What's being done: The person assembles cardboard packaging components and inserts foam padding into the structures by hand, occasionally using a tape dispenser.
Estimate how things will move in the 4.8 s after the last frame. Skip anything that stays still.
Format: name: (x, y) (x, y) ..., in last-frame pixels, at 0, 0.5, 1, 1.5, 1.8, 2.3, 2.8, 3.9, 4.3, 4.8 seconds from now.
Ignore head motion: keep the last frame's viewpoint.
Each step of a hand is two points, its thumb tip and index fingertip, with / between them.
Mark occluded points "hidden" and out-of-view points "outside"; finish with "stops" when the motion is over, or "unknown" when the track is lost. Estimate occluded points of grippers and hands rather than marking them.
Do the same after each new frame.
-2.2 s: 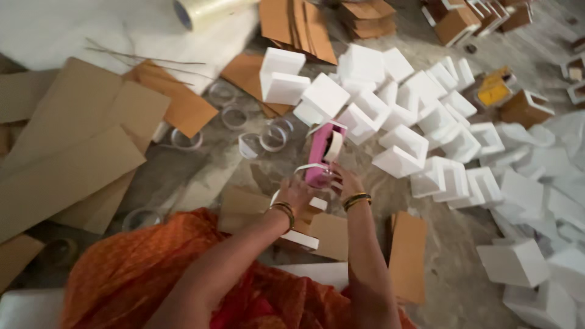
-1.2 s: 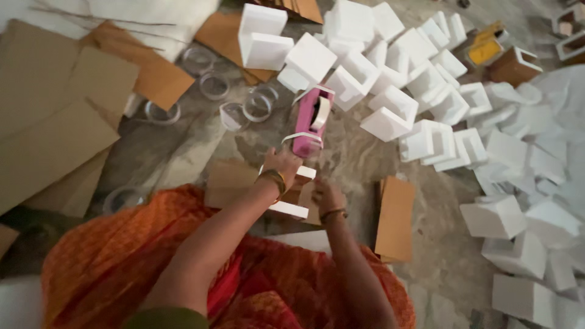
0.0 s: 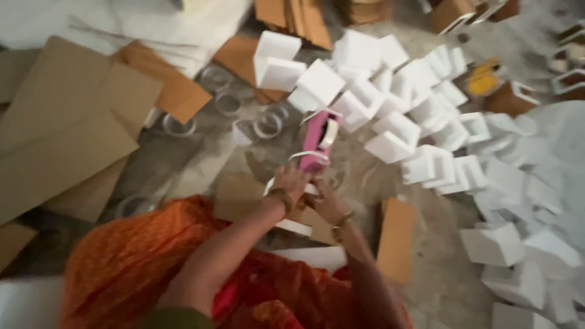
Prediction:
white foam channel clad in cardboard: (292, 207) (305, 224) (306, 222) (302, 220) (307, 224) (303, 227) (308, 219) (298, 213) (302, 219) (299, 223)
left hand: (308, 200)/(304, 182) (315, 157)/(297, 165) (298, 212)/(294, 206) (293, 205)/(292, 186) (301, 192)/(299, 180) (298, 196)/(298, 191) (277, 192)/(267, 189) (289, 208)/(290, 185) (291, 213)/(293, 190) (294, 211)/(290, 194)
right hand: (304, 205)/(301, 187) (325, 216)/(324, 199) (322, 213)/(322, 195) (325, 218)/(324, 201) (327, 217)/(321, 201) (327, 216)/(323, 201) (326, 212)/(328, 197) (318, 177)/(317, 178) (295, 222)/(290, 221) (285, 240)/(281, 234)

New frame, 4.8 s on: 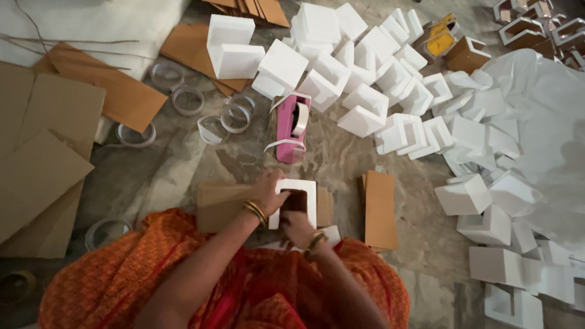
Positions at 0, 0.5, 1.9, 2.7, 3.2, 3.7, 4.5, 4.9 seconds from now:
white foam channel clad in cardboard: (294, 203) (293, 206) outside hidden hidden hidden hidden hidden
white U-shaped foam piece: (399, 134) (399, 134) (399, 134) (412, 143) (407, 150) (378, 147) (296, 175) (286, 179)
white U-shaped foam piece: (363, 110) (363, 110) (363, 110) (363, 110) (369, 133) (352, 150) (343, 142) (343, 142)
long brown cardboard strip: (261, 207) (261, 207) (261, 207) (261, 207) (261, 207) (261, 207) (261, 207) (258, 189)
left hand: (288, 192)/(283, 176) (290, 195)/(286, 181) (270, 194)/(269, 192) (260, 209)/(253, 221) (261, 196)/(257, 207) (273, 167)/(270, 158) (232, 178)/(224, 160) (226, 182)/(223, 180)
right hand: (282, 220)/(277, 216) (292, 171)/(292, 174) outside/(554, 310) (400, 123)/(423, 133) (382, 142)/(399, 141) (351, 186)/(359, 177) (310, 205)/(329, 177) (301, 207)/(316, 180)

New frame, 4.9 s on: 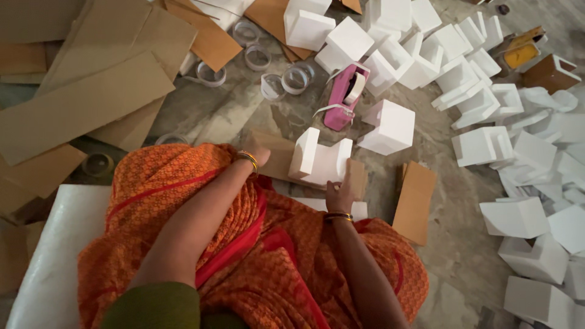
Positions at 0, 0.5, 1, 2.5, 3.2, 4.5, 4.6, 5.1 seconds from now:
white U-shaped foam piece: (321, 158) (314, 159) (311, 158) (312, 156) (307, 156) (309, 161) (307, 163) (302, 161)
long brown cardboard strip: (292, 163) (292, 168) (315, 183) (318, 183) (310, 184) (292, 203) stops
left hand: (265, 150)/(262, 148) (277, 147)/(271, 144) (298, 160)/(282, 146) (303, 198)/(307, 144) (305, 188)/(310, 140) (304, 192)/(310, 143) (312, 178)/(304, 132) (286, 141)/(282, 132)
right hand: (330, 183)/(350, 160) (323, 183)/(344, 159) (351, 184)/(358, 179) (341, 167)/(336, 157) (325, 193)/(321, 172) (327, 161)/(314, 154) (313, 164)/(308, 163) (317, 165)/(314, 150)

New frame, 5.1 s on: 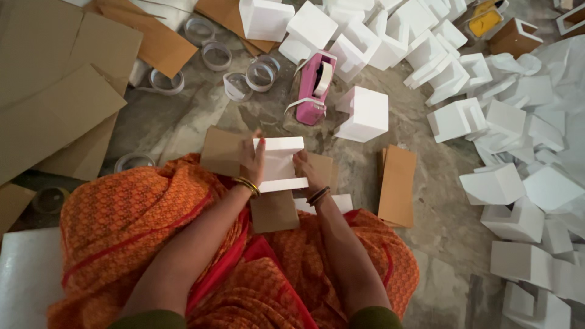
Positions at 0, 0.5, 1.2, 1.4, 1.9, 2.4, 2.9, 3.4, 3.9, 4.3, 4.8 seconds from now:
white U-shaped foam piece: (280, 164) (277, 171) (284, 167) (289, 165) (271, 175) (290, 167) (290, 170) (291, 169) (286, 164) (287, 167) (291, 169)
short orange-brown cardboard strip: (398, 186) (398, 186) (427, 171) (351, 136) (287, 165) (282, 169) (286, 172) (289, 171) (287, 164) (289, 167) (292, 169)
left hand: (263, 140)/(257, 131) (264, 146)/(263, 143) (272, 140)/(271, 138) (275, 141)/(275, 135) (288, 156)/(285, 142) (282, 156)/(272, 139) (274, 155)/(270, 137) (267, 149)/(269, 146) (284, 146)/(268, 120) (281, 136)/(279, 134) (292, 145)/(284, 132)
right hand: (298, 160)/(294, 145) (353, 167)/(365, 158) (402, 175)/(422, 173) (341, 165)/(365, 148) (278, 196)/(297, 166) (277, 198)/(285, 178) (285, 178)/(287, 180) (310, 161)/(316, 160) (306, 157)/(305, 137) (302, 162)/(305, 137) (310, 160)/(311, 146)

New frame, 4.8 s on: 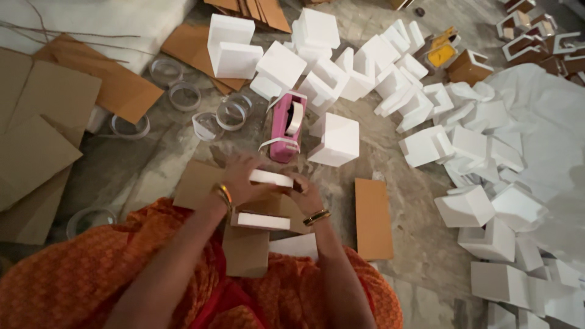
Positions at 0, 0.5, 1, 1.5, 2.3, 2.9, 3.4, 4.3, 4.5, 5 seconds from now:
white U-shaped foam piece: (266, 199) (266, 196) (266, 190) (262, 191) (259, 194) (261, 191) (262, 191) (273, 189) (271, 189) (276, 193)
long brown cardboard strip: (247, 246) (246, 242) (247, 236) (246, 231) (247, 227) (250, 226) (249, 226) (255, 231) (252, 231) (256, 235)
short orange-brown cardboard strip: (266, 200) (267, 194) (267, 191) (263, 190) (261, 194) (267, 190) (265, 188) (275, 187) (273, 187) (278, 192)
left hand: (265, 175)/(256, 162) (262, 172)/(269, 163) (261, 170)/(270, 163) (258, 170)/(270, 161) (258, 174)/(269, 161) (253, 174)/(266, 159) (256, 165)/(269, 154) (277, 167)/(285, 157) (280, 173)/(283, 157) (274, 170)/(284, 161)
right hand: (285, 188)/(285, 173) (286, 187)/(288, 178) (287, 197)/(286, 198) (272, 201)/(265, 194) (255, 201)/(247, 190) (285, 211)/(282, 198) (287, 215)/(285, 201) (315, 138)/(311, 135) (296, 131)/(294, 128) (298, 190)/(295, 190)

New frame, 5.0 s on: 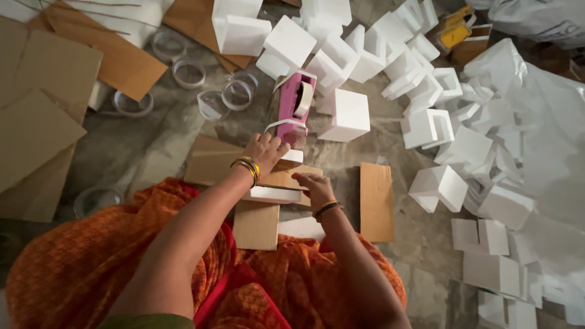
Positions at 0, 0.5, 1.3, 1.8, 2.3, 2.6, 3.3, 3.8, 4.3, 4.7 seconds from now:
white U-shaped foam piece: (276, 178) (276, 177) (275, 177) (276, 173) (285, 180) (291, 188) (287, 184) stops
short orange-brown cardboard strip: (279, 177) (276, 176) (276, 176) (278, 172) (286, 180) (291, 186) (289, 183) (292, 184) (291, 184) (288, 183)
left hand: (275, 155)/(286, 146) (276, 153)/(287, 147) (279, 150)/(292, 144) (276, 149)/(288, 142) (269, 155)/(277, 151) (292, 145)/(288, 132) (280, 169)/(269, 151) (279, 169)/(271, 148) (291, 142)/(282, 142) (292, 141)/(287, 141)
right hand: (299, 176)/(295, 176) (287, 171)/(291, 181) (290, 148)/(289, 148) (288, 165)/(292, 143) (294, 172)/(302, 148) (297, 174)/(298, 157) (298, 173)/(297, 158) (300, 172)/(302, 154) (297, 175)/(300, 156) (297, 173)/(297, 156)

